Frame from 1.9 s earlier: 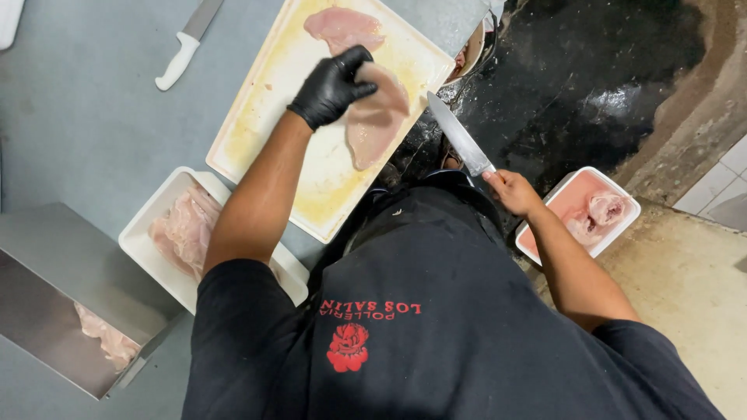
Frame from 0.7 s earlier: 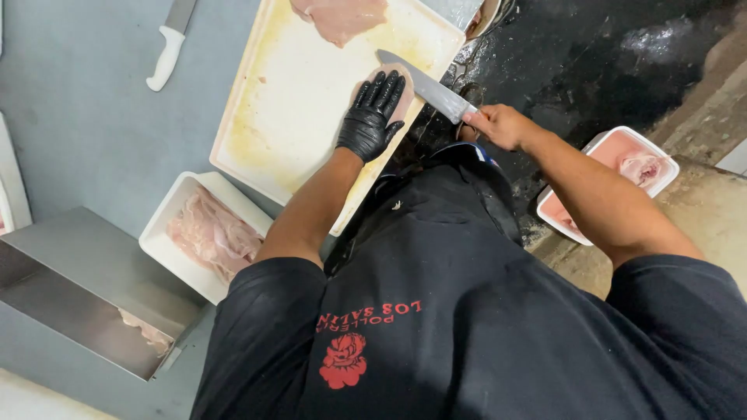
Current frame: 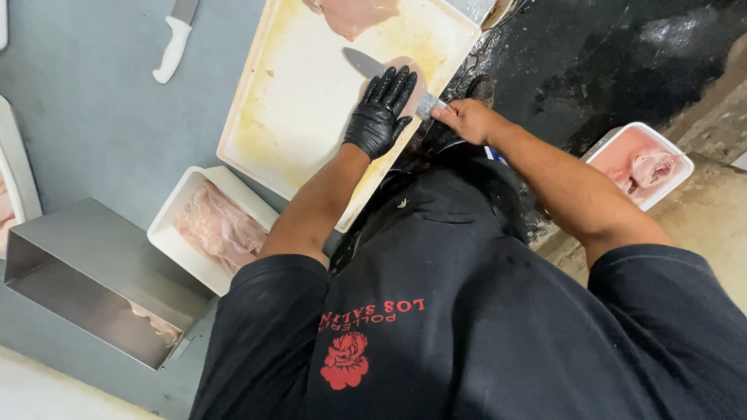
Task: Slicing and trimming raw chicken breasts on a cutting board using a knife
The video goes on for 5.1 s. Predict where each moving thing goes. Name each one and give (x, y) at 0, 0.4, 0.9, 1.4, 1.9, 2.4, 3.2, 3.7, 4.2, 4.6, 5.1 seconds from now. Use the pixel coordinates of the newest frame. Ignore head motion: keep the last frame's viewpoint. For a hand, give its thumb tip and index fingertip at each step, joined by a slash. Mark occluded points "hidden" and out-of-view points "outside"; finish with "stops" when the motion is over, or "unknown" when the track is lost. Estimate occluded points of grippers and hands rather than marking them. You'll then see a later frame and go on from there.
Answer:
large chef's knife: (411, 94) (399, 108) (403, 137) (408, 165) (448, 177) (475, 138) (465, 116) (446, 88) (427, 88) (421, 99) (406, 104)
thin chicken breast slice: hidden hidden hidden hidden (394, 104) (338, 156) (360, 25) stops
left hand: (409, 116)/(412, 79) (408, 115)/(412, 80) (407, 117)/(411, 81) (401, 108)/(410, 75) (392, 87)/(400, 68) (348, 162)/(342, 154) (416, 114)/(414, 77) (415, 117)/(414, 77) stops
right hand: (434, 115)/(456, 128) (422, 123)/(447, 134) (423, 148)/(444, 159) (428, 173)/(451, 181) (474, 185)/(492, 184) (502, 163)/(526, 175) (485, 145)/(490, 163) (466, 114)/(480, 134) (451, 113)/(466, 132) (443, 119)/(463, 133) (428, 123)/(451, 134)

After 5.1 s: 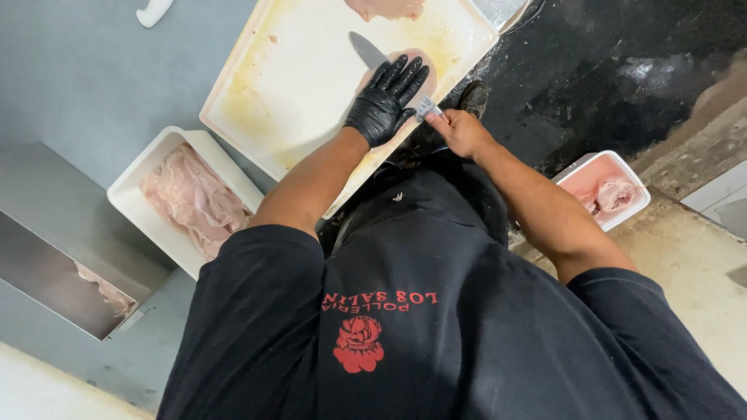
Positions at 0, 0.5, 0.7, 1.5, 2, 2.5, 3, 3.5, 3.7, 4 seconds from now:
large chef's knife: (411, 94) (405, 114) (407, 131) (420, 194) (508, 165) (562, 171) (606, 135) (603, 109) (602, 73) (580, 67)
raw chicken breast: (399, 91) (399, 91) (399, 91) (399, 91) (399, 91) (399, 91) (409, 112) outside outside outside
thin chicken breast slice: hidden hidden hidden (401, 93) (400, 89) outside outside hidden hidden hidden
left hand: (415, 109)/(425, 72) (415, 109)/(425, 71) (415, 111)/(424, 71) (402, 87)/(424, 51) (395, 111)/(403, 73) outside (426, 92)/(437, 75) outside (349, 76)/(334, 57) (240, 187)/(207, 195)
right hand: (430, 118)/(451, 134) (421, 135)/(440, 149) (422, 147)/(439, 160) (445, 207)/(467, 213) (517, 195)/(526, 220) (566, 200)/(570, 228) (610, 168)/(608, 191) (619, 134)/(638, 159) (622, 106)/(642, 131) (601, 99)/(622, 124)

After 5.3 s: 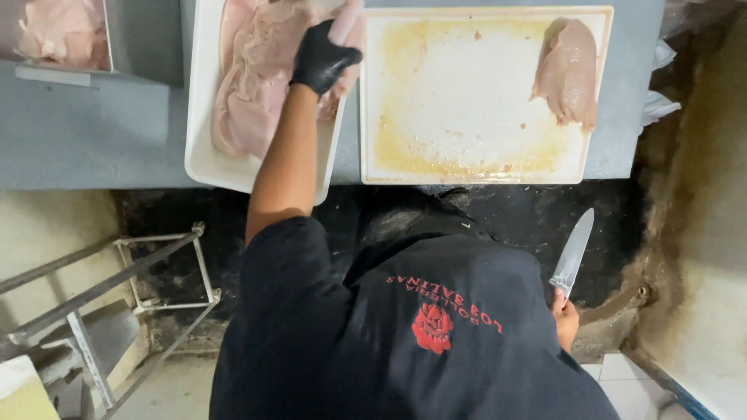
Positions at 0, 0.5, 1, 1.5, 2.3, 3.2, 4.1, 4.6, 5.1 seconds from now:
large chef's knife: (568, 264) (586, 257) (592, 247) (561, 233) (490, 175) (465, 179) (457, 198) (458, 223) (476, 186)
pale chicken tenderloin: hidden hidden (305, 62) (463, 121) (479, 126) (479, 126) (479, 126) (462, 131) (469, 127)
pink chicken tenderloin: (347, 29) (431, 49) stops
long chicken tenderloin: (348, 56) (443, 64) stops
small chicken tenderloin: (334, 82) (408, 60) stops
left hand: (360, 58)/(352, 43) (355, 48)/(343, 24) (311, 68)/(303, 54) (446, 105)/(460, 106) (471, 138)/(472, 132) (479, 132)/(500, 106) (477, 130)/(499, 103) (481, 106)/(484, 108) (468, 120)/(477, 110)
right hand: (561, 291)/(554, 315) (575, 284)/(568, 306) (580, 274)/(575, 296) (546, 263)/(544, 283) (484, 206)/(474, 221) (461, 204)/(454, 221) (455, 230)/(447, 245) (462, 249)/(459, 269) (470, 217)/(462, 233)

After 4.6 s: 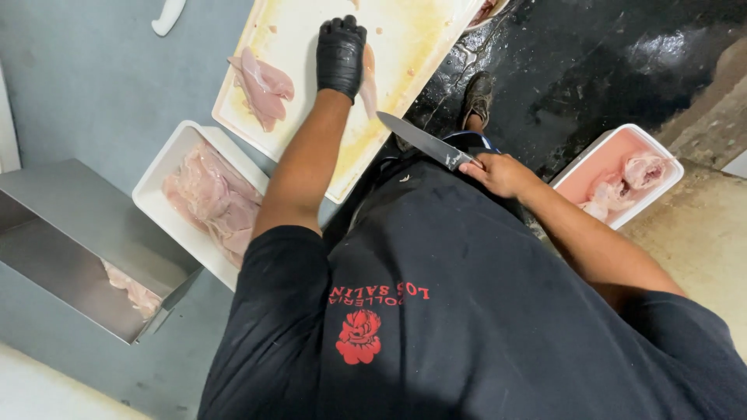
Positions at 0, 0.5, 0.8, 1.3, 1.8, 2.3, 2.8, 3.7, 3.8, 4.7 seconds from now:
large chef's knife: (437, 148) (410, 110) (394, 103) (389, 103) (402, 125) (394, 119) (392, 110) (404, 118) (398, 114) (505, 111)
pale chicken tenderloin: (368, 77) (362, 73) (360, 72) (359, 72) (363, 71) (360, 74) (359, 71) (359, 76) (359, 76) outside
left hand: (353, 46)/(357, 43) (354, 71)/(347, 59) (351, 67)/(346, 66) (350, 66)/(345, 64) (351, 67)/(348, 63) (350, 67)/(346, 63) (349, 67)/(346, 64) (343, 68)/(339, 65) (343, 68)/(340, 66) outside
right hand: (460, 165)/(482, 179) (433, 138)/(446, 154) (414, 134)/(428, 149) (407, 138)/(420, 151) (424, 157)/(437, 169) (414, 151)/(427, 164) (409, 144)/(422, 158) (422, 151)/(436, 166) (417, 147)/(431, 161) (521, 152)/(527, 171)

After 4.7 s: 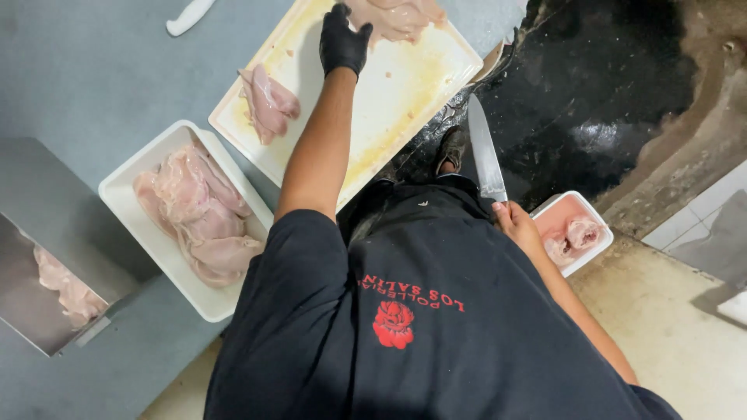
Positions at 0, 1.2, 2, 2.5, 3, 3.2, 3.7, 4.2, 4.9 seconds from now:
large chef's knife: (487, 165) (453, 146) (394, 141) (422, 163) (438, 138) (436, 137) (414, 129) (410, 124) (408, 150)
pink chicken tenderloin: (265, 98) (265, 98) (265, 98) (265, 98) (265, 98) (376, 114) (377, 108) stops
left hand: (366, 25)/(347, 9) (371, 70)/(359, 43) (350, 110)/(350, 112) (326, 112)/(321, 110) outside (371, 98)/(359, 79) (383, 109)/(363, 85) (378, 109)/(366, 79) (377, 110)/(367, 80)
right hand: (498, 202)/(500, 220) (466, 181)/(477, 197) (413, 173)/(425, 177) (444, 198)/(457, 201) (457, 183)/(463, 183) (451, 171)/(458, 179) (437, 153)/(445, 171) (430, 149)/(440, 166) (426, 174)/(437, 188)

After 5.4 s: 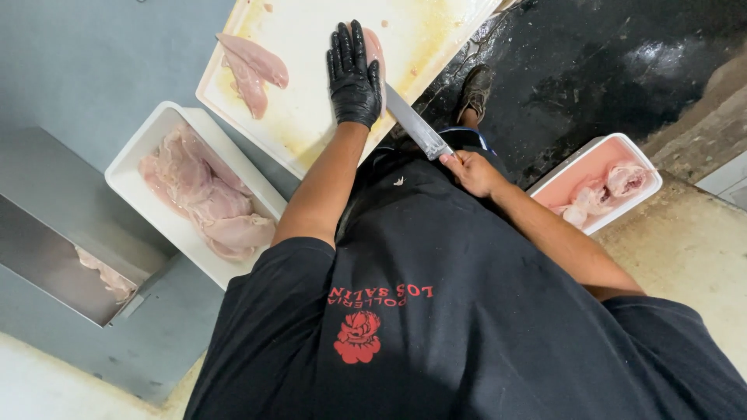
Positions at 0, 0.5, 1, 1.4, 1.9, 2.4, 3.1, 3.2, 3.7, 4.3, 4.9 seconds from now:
large chef's knife: (418, 127) (439, 145) (444, 136) (411, 108) (406, 133) (399, 113) (490, 105) (488, 104) (461, 98) (446, 97) (416, 78)
pink chicken tenderloin: (373, 61) (370, 59) (367, 66) (368, 71) (363, 73) (362, 73) outside outside outside outside hidden
long chicken tenderloin: (258, 60) (258, 60) (258, 60) (258, 60) (258, 60) (258, 60) (258, 60) (258, 60) (245, 56) (370, 50) (378, 64)
left hand: (372, 61)/(356, 27) (379, 55)/(351, 32) (370, 95)/(372, 81) (359, 74)/(362, 62) (355, 75)/(358, 61) (350, 75)/(352, 60) outside outside (282, 64)/(269, 40) (342, 10)/outside (383, 55)/(368, 18)
right hand: (441, 156)/(455, 172) (458, 167)/(469, 180) (466, 165)/(476, 177) (432, 139)/(441, 155) (428, 166)/(439, 178) (419, 149)/(431, 161) (497, 151)/(503, 167) (498, 149)/(504, 165) (481, 141)/(491, 157) (463, 137)/(469, 155) (435, 116)/(445, 134)

